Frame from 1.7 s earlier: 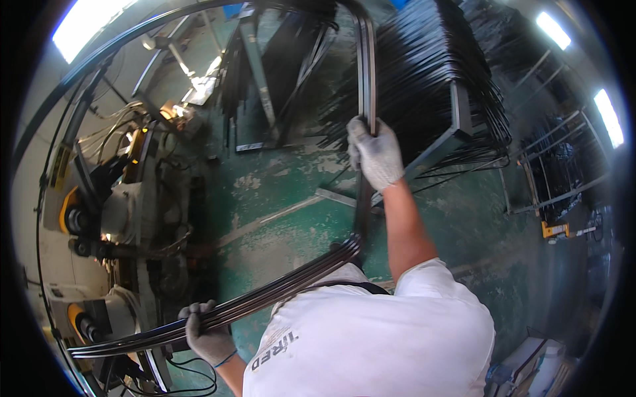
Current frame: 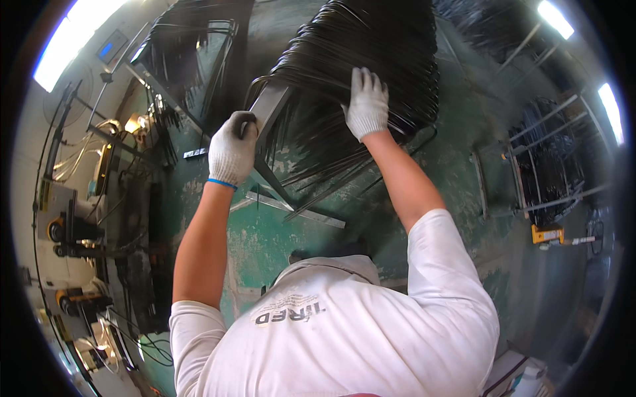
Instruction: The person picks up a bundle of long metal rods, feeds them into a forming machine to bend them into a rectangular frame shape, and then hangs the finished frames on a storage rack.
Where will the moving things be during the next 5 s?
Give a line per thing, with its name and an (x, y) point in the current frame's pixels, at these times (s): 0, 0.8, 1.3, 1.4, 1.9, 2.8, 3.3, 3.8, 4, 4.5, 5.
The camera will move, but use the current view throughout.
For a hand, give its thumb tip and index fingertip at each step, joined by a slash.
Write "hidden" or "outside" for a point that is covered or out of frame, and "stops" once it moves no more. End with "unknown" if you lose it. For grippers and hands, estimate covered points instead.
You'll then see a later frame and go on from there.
single bent black metal rod: hidden hidden (346, 136) (364, 153) (385, 157) (391, 183) (377, 117) (344, 132) hidden hidden hidden
left hand: (250, 126)/(250, 121) (224, 129)/(219, 132) (226, 124)/(220, 127) stops
right hand: (350, 106)/(364, 71) (401, 156)/(409, 140) (391, 168)/(394, 167) (393, 183)/(394, 182) (404, 189)/(390, 181) (383, 138)/(359, 124) (404, 152)/(402, 143) (389, 173)/(393, 145) (338, 163)/(317, 145) (320, 120)/(306, 103) (262, 357)/(241, 362)

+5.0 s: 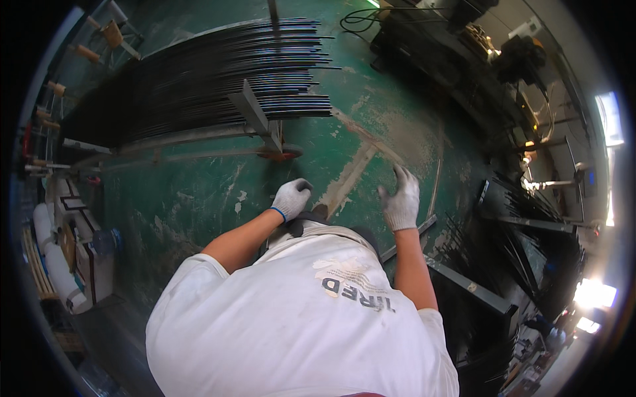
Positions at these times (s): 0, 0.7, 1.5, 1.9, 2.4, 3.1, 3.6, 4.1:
bundle of long black metal rods: hidden hidden (215, 71) (212, 71) (291, 86) (400, 84) (424, 26) (448, 2)
left hand: (305, 189)/(307, 185) (257, 107)/(255, 92) (259, 103)/(258, 94) (271, 102)/(268, 97) (286, 92)/(295, 91) (374, 55)/(376, 54) outside outside
right hand: (384, 190)/(399, 168) (287, 75)/(291, 53) (281, 71)/(291, 67) (281, 71)/(294, 67) (435, 120)/(441, 114) (497, 134)/(499, 134) (511, 114)/(513, 116) (494, 52)/(494, 52)

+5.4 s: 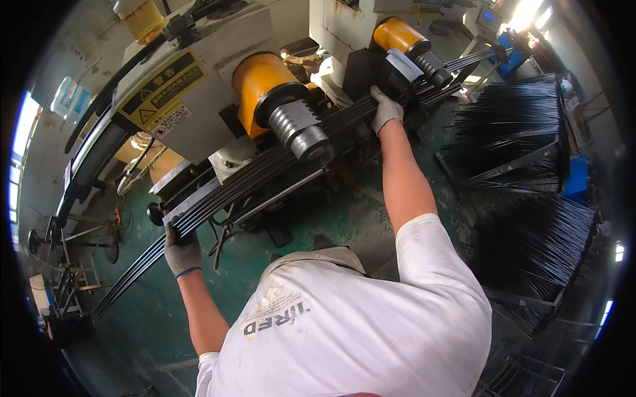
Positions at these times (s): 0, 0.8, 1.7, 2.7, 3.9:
bundle of long black metal rods: (278, 159) (269, 174) (268, 170) (118, 273) (337, 129)
left hand: (167, 227)/(171, 218) (197, 209)/(205, 197) (173, 256)/(181, 245) (103, 303)/(105, 292) (252, 234)/(259, 232)
right hand: (376, 89)/(374, 94) (343, 108)/(336, 107) (366, 100)/(359, 102) (356, 233)/(361, 238) (387, 195)/(386, 199)

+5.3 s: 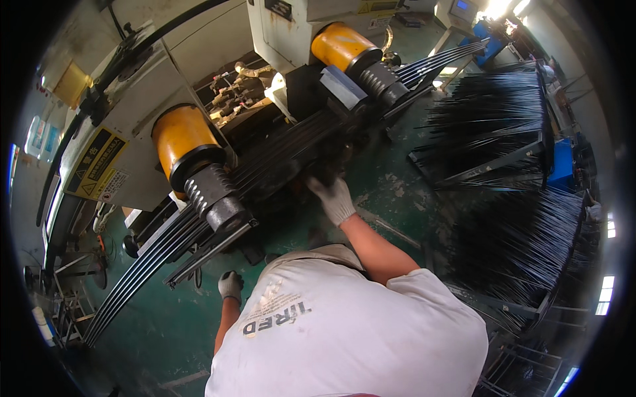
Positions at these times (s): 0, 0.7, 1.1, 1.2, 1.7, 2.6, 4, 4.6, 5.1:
bundle of long black metal rods: (283, 157) (286, 148) (286, 153) (289, 154) (297, 154) (299, 154) (300, 154) (315, 155) (308, 150)
left hand: (233, 270)/(236, 270) (163, 267)/(168, 258) (112, 285)/(109, 270) (92, 291)/(87, 275) (23, 214)/(25, 195) (91, 69)/(90, 43) (53, 80)/(60, 54) (46, 114)/(50, 75) (34, 129)/(46, 112)
right hand: (313, 180)/(316, 173) (308, 113)/(303, 113) (305, 114)/(301, 115) (305, 114)/(301, 115) (303, 115)/(299, 114) (303, 115)/(297, 115) (300, 118)/(295, 118) (298, 121)/(296, 122) (299, 124)/(295, 126)

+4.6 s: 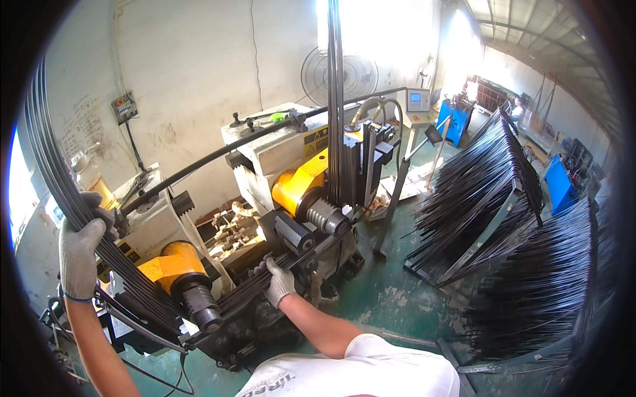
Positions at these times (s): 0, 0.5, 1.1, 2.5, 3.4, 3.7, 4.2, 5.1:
bundle of long black metal rods: (263, 282) (261, 280) (279, 298) hidden (582, 332) (584, 318) (588, 291) (589, 281)
large stack of bent black metal frames: (537, 288) (537, 288) (537, 288) (537, 288) (581, 300) (582, 295) (581, 276) (585, 267)
left hand: (97, 224)/(97, 202) (86, 226)/(92, 218) (71, 287)/(77, 265) outside (578, 320)/(587, 307) (583, 304)/(589, 297) (589, 277)/(591, 273) (587, 273)/(591, 268)
right hand: (269, 258)/(267, 259) (270, 260)/(267, 262) (293, 280)/(291, 281) unknown

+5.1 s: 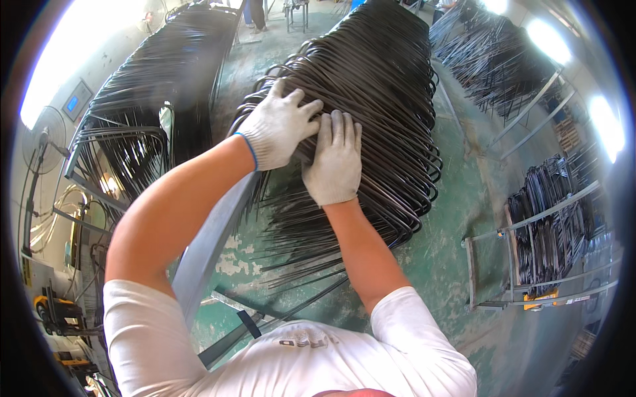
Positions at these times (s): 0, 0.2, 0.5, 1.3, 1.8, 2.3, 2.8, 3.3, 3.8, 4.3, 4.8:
bundle of long black metal rods: (323, 154) (334, 147) (328, 162) (346, 126) (343, 133) (360, 97) (360, 102) hidden hidden hidden hidden
large stack of bent black metal frames: (358, 99) (363, 94) (363, 100) (368, 85) (370, 93) (374, 69) (370, 82) (345, 117) (345, 117) hidden hidden
left hand: (287, 145)/(311, 117) (301, 132)/(319, 107) (295, 137)/(319, 110) (316, 106)/(333, 90) (318, 109)/(337, 92) (335, 74)/(349, 66) (334, 95)/(345, 76) (200, 331)/(174, 300) outside outside unknown
right hand: (306, 152)/(328, 115) (319, 137)/(337, 107) (319, 150)/(336, 120) (341, 115)/(349, 94) (341, 124)/(351, 100) (356, 84)/(361, 68) (354, 84)/(359, 70) (363, 102)/(372, 83) (343, 303)/(346, 289) (275, 342)/(270, 332) outside

